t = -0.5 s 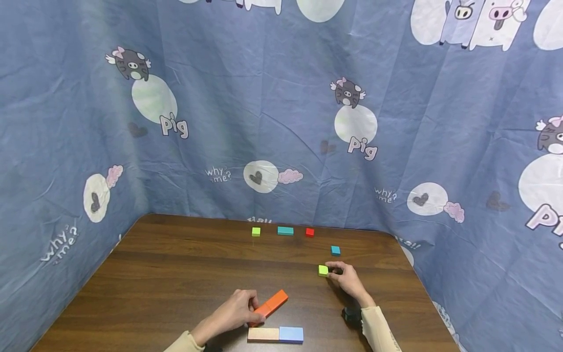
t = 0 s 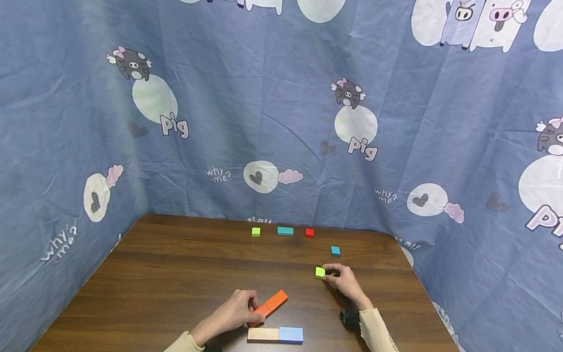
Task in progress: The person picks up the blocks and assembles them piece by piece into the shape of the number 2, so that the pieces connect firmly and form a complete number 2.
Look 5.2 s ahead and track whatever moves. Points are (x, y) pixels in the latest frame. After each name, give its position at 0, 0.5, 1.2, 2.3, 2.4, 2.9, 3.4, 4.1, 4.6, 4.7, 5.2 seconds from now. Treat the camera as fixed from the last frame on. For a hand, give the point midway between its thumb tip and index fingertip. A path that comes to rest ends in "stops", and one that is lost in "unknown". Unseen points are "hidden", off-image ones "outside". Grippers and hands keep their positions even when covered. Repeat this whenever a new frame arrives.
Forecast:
lime green square block: (320, 272) (315, 275) (306, 279) (293, 285) (292, 285) (289, 287) stops
right hand: (314, 272) (310, 274) (301, 277) (288, 283) (287, 284) (284, 285) (285, 286) (283, 286) (283, 286) (283, 285) (288, 281)

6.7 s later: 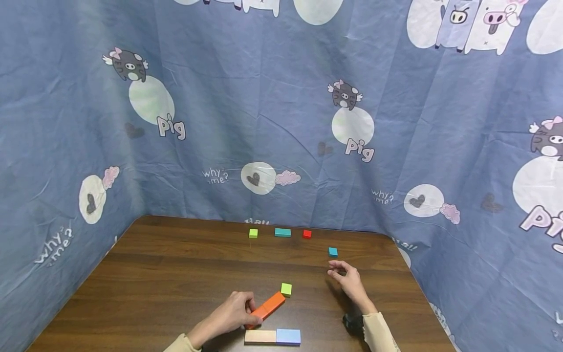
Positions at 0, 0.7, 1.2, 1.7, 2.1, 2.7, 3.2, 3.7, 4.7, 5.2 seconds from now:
teal square block: (333, 251) (333, 251) (333, 251) (333, 251) (333, 251) (331, 252) (330, 253) (330, 254) (326, 257) (321, 261)
right hand: (320, 266) (328, 253) (330, 249) (330, 248) (329, 249) (327, 250) (325, 252) (325, 253) (320, 257) (315, 261)

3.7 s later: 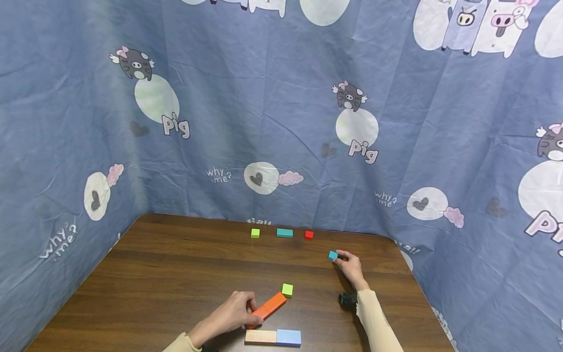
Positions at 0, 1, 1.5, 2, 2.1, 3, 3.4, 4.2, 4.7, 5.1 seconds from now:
teal square block: (333, 255) (329, 259) (323, 262) (314, 265) (312, 266) (303, 269) (301, 270) (295, 273) stops
right hand: (327, 254) (322, 258) (317, 262) (309, 265) (307, 266) (298, 268) (296, 268) (290, 271) stops

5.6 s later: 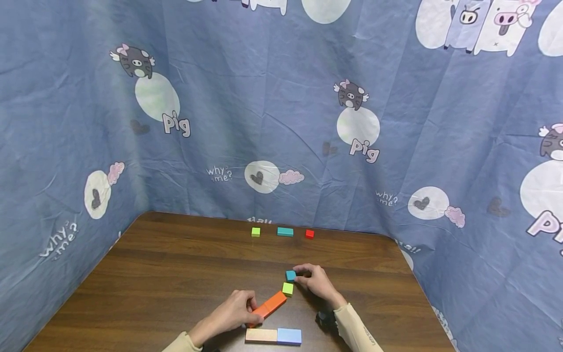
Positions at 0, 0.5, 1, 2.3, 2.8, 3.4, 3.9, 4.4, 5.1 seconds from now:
right hand: (286, 273) (284, 274) (283, 275) (283, 275) (283, 275) (285, 272) (291, 269) (295, 267) (301, 263)

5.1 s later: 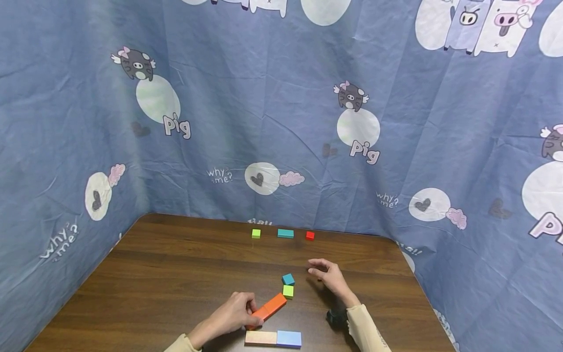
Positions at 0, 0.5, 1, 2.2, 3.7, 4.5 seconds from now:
right hand: (302, 265) (304, 260) (305, 251) (307, 237) (304, 237) (304, 242)

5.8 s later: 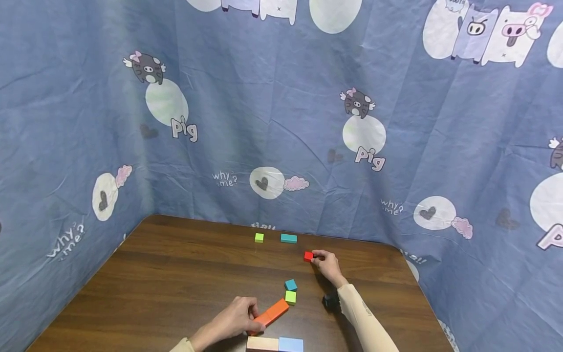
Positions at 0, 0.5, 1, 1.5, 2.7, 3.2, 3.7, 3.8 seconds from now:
red square block: (309, 256) (305, 259) (302, 262) (301, 262) (295, 267) (291, 269) stops
right hand: (304, 256) (301, 259) (298, 259) (297, 260) (290, 264) (286, 266) stops

